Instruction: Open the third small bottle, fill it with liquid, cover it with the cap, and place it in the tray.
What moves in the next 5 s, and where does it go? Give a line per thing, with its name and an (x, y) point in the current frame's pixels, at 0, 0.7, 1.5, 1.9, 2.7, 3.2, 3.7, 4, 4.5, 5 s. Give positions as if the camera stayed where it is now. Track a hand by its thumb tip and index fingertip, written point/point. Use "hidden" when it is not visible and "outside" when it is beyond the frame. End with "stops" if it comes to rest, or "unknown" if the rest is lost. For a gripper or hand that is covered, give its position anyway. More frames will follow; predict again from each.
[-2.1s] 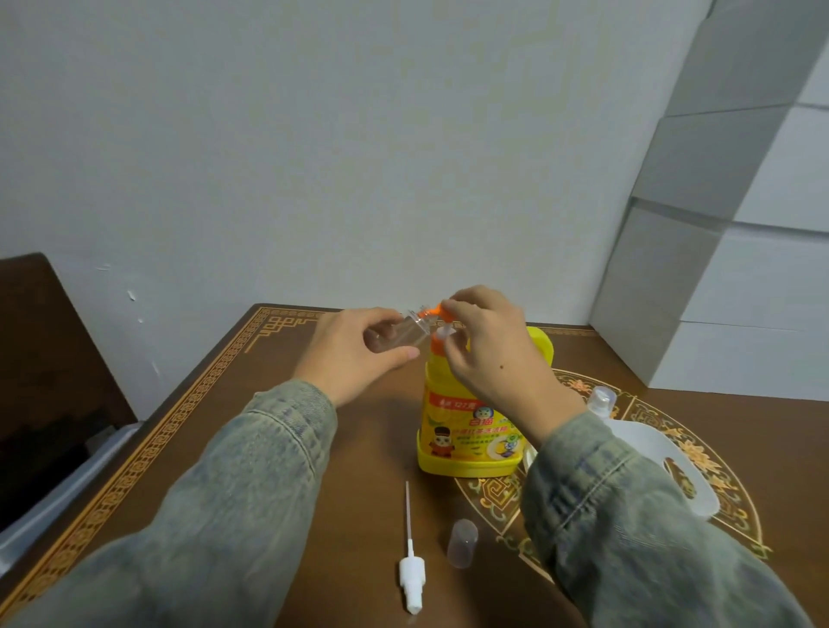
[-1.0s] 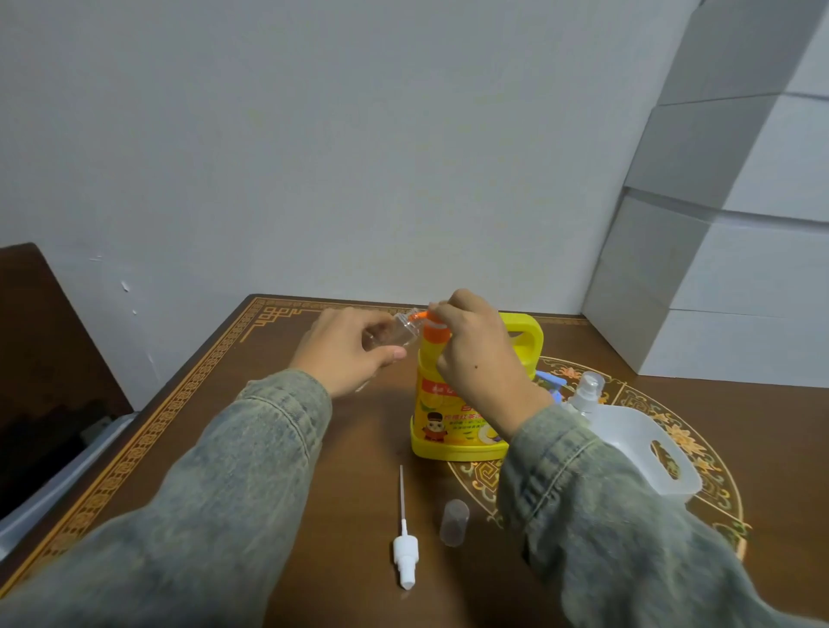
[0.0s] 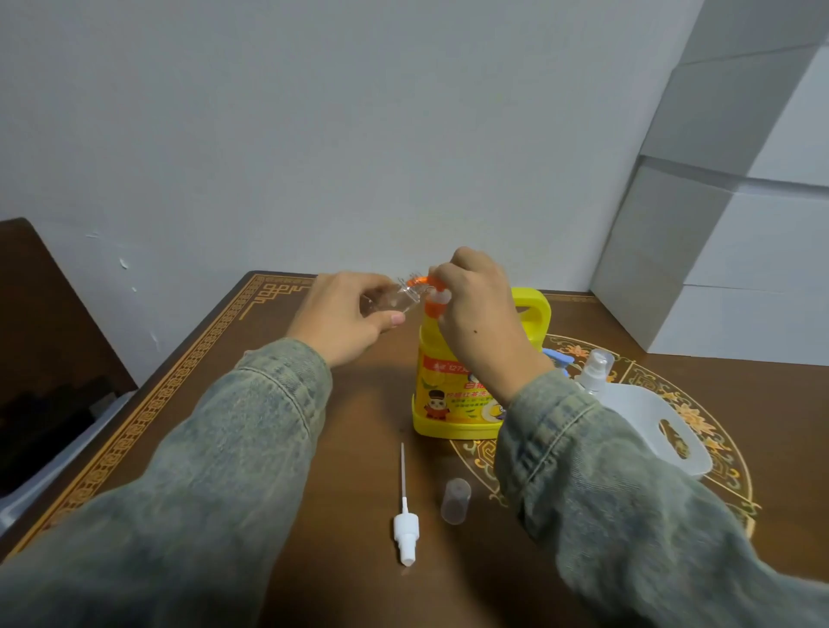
small clear bottle: (383, 306) (387, 310) (386, 311) (382, 301) (384, 323) (386, 322) (386, 307) (385, 324) (386, 313) (385, 307)
right hand: (447, 293)/(441, 295) (444, 303)/(438, 303) (448, 304)/(435, 297) (443, 297)/(437, 292) (450, 317)/(432, 299) (446, 312)/(436, 292) (450, 298)/(437, 278) (445, 323)/(433, 301) (445, 298)/(438, 286) (450, 295)/(441, 278)

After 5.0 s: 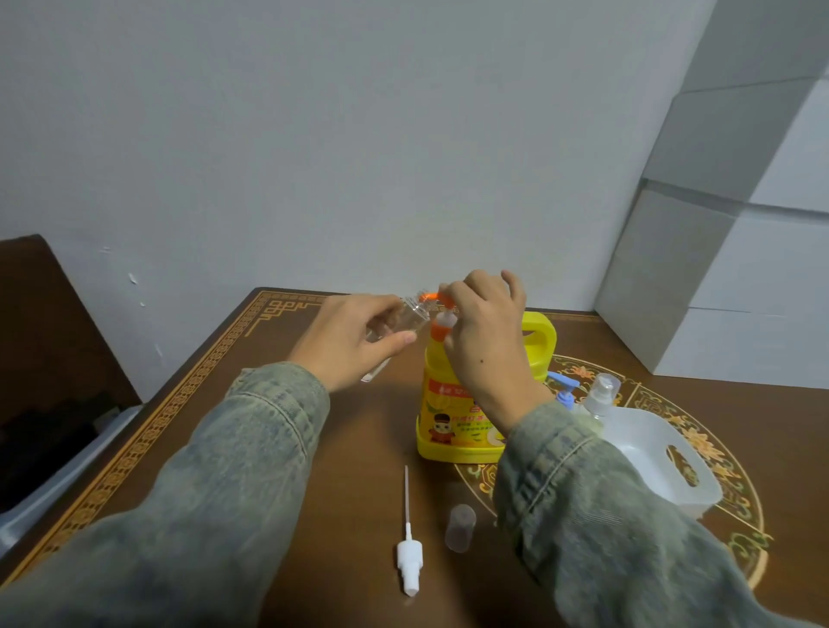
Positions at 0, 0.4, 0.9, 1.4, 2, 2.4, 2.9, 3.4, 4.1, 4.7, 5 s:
left hand: (413, 331)/(403, 313) (415, 343)/(402, 325) (415, 349)/(401, 333) (418, 338)/(402, 321) (416, 337)/(406, 315) (419, 328)/(400, 314) (415, 345)/(405, 325) (414, 350)/(404, 326) (414, 347)/(404, 323) (414, 351)/(403, 321) (414, 329)/(406, 308)
right hand: (455, 319)/(447, 302) (453, 323)/(445, 314) (455, 330)/(444, 331) (454, 321)/(446, 315) (453, 316)/(449, 315) (459, 319)/(450, 309) (456, 326)/(447, 327) (455, 331)/(445, 332) (457, 326)/(447, 330) (454, 326)/(446, 331) (459, 317)/(455, 309)

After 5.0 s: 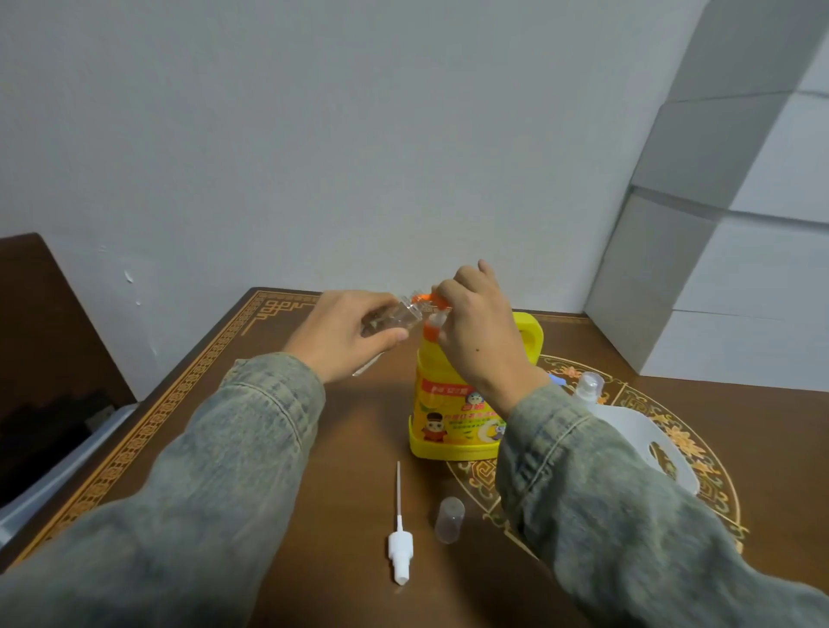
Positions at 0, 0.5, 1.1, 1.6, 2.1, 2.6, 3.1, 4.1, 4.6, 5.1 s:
small clear bottle: (385, 325) (383, 326) (384, 334) (386, 352) (395, 349) (394, 353) (380, 386) (340, 525) (336, 513) (350, 487)
white pump head with tube: (400, 548) (400, 548) (400, 548) (400, 548) (400, 548) (400, 548) (400, 548) (399, 547) (399, 517) (479, 428)
left hand: (407, 327)/(399, 307) (407, 329)/(397, 314) (405, 338)/(398, 313) (406, 351)/(395, 323) (409, 343)/(403, 318) (406, 351)/(402, 326) (374, 382)/(381, 356) (343, 532)/(345, 484) (339, 520)/(343, 476) (362, 494)/(361, 448)
right hand: (450, 316)/(446, 309) (447, 316)/(439, 311) (448, 316)/(440, 318) (444, 329)/(439, 333) (446, 326)/(434, 302) (452, 329)/(440, 296) (453, 367)/(433, 333) (383, 553)/(404, 541) (393, 529)/(407, 516) (479, 438)/(474, 404)

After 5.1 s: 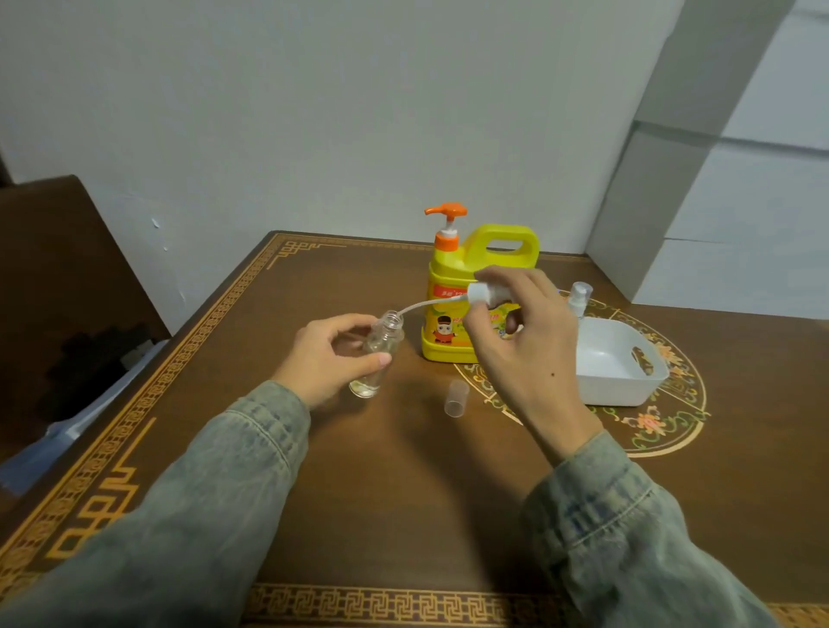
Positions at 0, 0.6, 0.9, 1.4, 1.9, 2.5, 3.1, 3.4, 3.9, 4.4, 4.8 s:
small clear bottle: (377, 355) (384, 362) (404, 363) (409, 370) (410, 366) (410, 364) (416, 370) stops
white pump head with tube: (481, 294) (477, 303) (450, 318) (436, 315) (432, 313) (427, 306) (436, 310) (432, 314) (440, 308) (441, 311) (439, 315)
left hand: (387, 361)/(385, 326) (396, 370)/(395, 335) (412, 371)/(415, 334) (429, 372)/(424, 333) (424, 367)/(421, 329) (423, 360)/(419, 322) (428, 364)/(421, 326) (428, 366)/(423, 327) (435, 361)/(430, 326) (434, 365)/(433, 330) (432, 369)/(429, 331)
right hand: (480, 298)/(476, 273) (479, 311)/(473, 287) (449, 329)/(459, 301) (445, 321)/(427, 281) (425, 320)/(434, 270) (431, 311)/(433, 273) (444, 299)/(441, 267) (438, 306)/(447, 260) (438, 301)/(442, 272) (442, 319)/(440, 274) (448, 321)/(443, 294)

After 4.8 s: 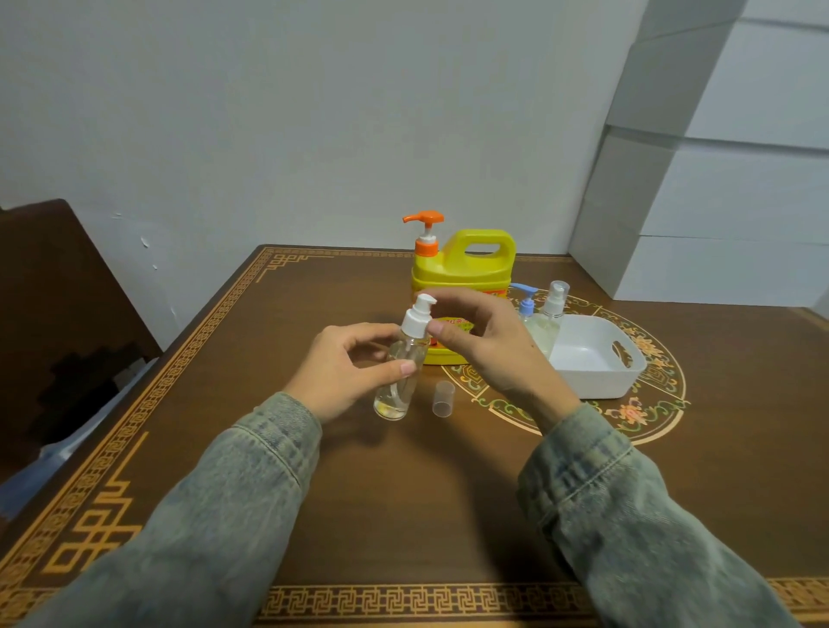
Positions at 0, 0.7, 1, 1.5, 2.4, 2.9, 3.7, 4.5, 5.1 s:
small clear bottle: (399, 374) (400, 378) (399, 379) (401, 381) (390, 372) (392, 386) (411, 381) (438, 365) (579, 313)
white pump head with tube: (417, 317) (416, 321) (412, 321) (415, 322) (391, 322) (395, 337) (422, 323) (462, 312) (598, 267)
clear plastic cap: (443, 399) (443, 399) (443, 399) (443, 399) (443, 399) (437, 388) (427, 310) (473, 298) (603, 252)
left hand: (413, 369)/(409, 333) (406, 373)/(412, 339) (405, 373)/(411, 337) (413, 376)/(410, 339) (391, 368)/(388, 336) (399, 378)/(394, 347) (424, 377)/(419, 341) (459, 360)/(450, 326) (523, 297)/(522, 273)
right hand: (427, 322)/(420, 297) (414, 330)/(410, 302) (413, 330)/(411, 305) (416, 333)/(421, 307) (436, 360)/(434, 340) (438, 388)/(432, 369) (425, 313)/(427, 280) (465, 301)/(472, 274) (599, 254)/(610, 240)

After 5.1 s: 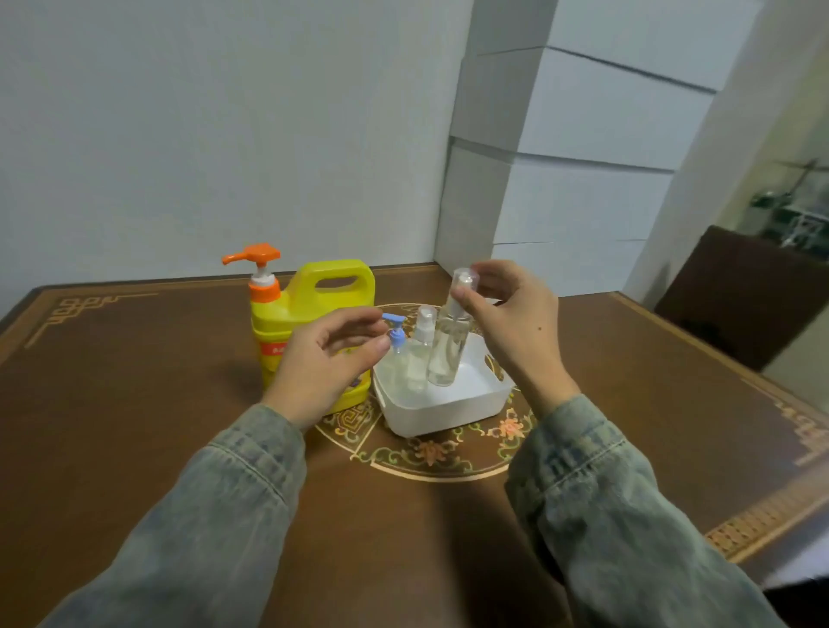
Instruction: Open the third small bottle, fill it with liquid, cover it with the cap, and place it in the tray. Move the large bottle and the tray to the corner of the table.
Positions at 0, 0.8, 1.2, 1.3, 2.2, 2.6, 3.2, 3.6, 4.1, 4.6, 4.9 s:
white pump head with tube: (460, 298) (453, 321) (450, 322) (453, 323) (453, 324) (453, 324) hidden hidden hidden hidden hidden
clear plastic cap: (462, 285) (456, 311) (452, 313) (457, 314) (449, 315) (449, 315) (449, 315) (449, 315) (449, 315) (449, 315) hidden
large yellow pump bottle: (312, 334) (312, 334) (312, 334) (312, 334) (312, 334) (312, 334) (312, 334) (306, 333) (316, 281) (391, 229) (411, 229)
left hand: (386, 345)/(381, 315) (421, 343)/(418, 321) (415, 341)/(417, 324) (414, 343)/(416, 325) (236, 384)/(237, 349) (256, 307)/(253, 282) (214, 224)/(215, 191) (228, 218)/(222, 189) (258, 103)/(257, 101) (360, 142)/(359, 133) (377, 169)/(376, 158)
right hand: (458, 286)/(467, 269) (452, 309)/(458, 298) (449, 313)/(455, 298) (450, 316)/(457, 298) (295, 370)/(302, 339) (307, 298)/(311, 271) (335, 274)/(321, 250) (319, 277)/(308, 267) (331, 219)/(318, 220) (396, 186)/(389, 184) (417, 188)/(410, 189)

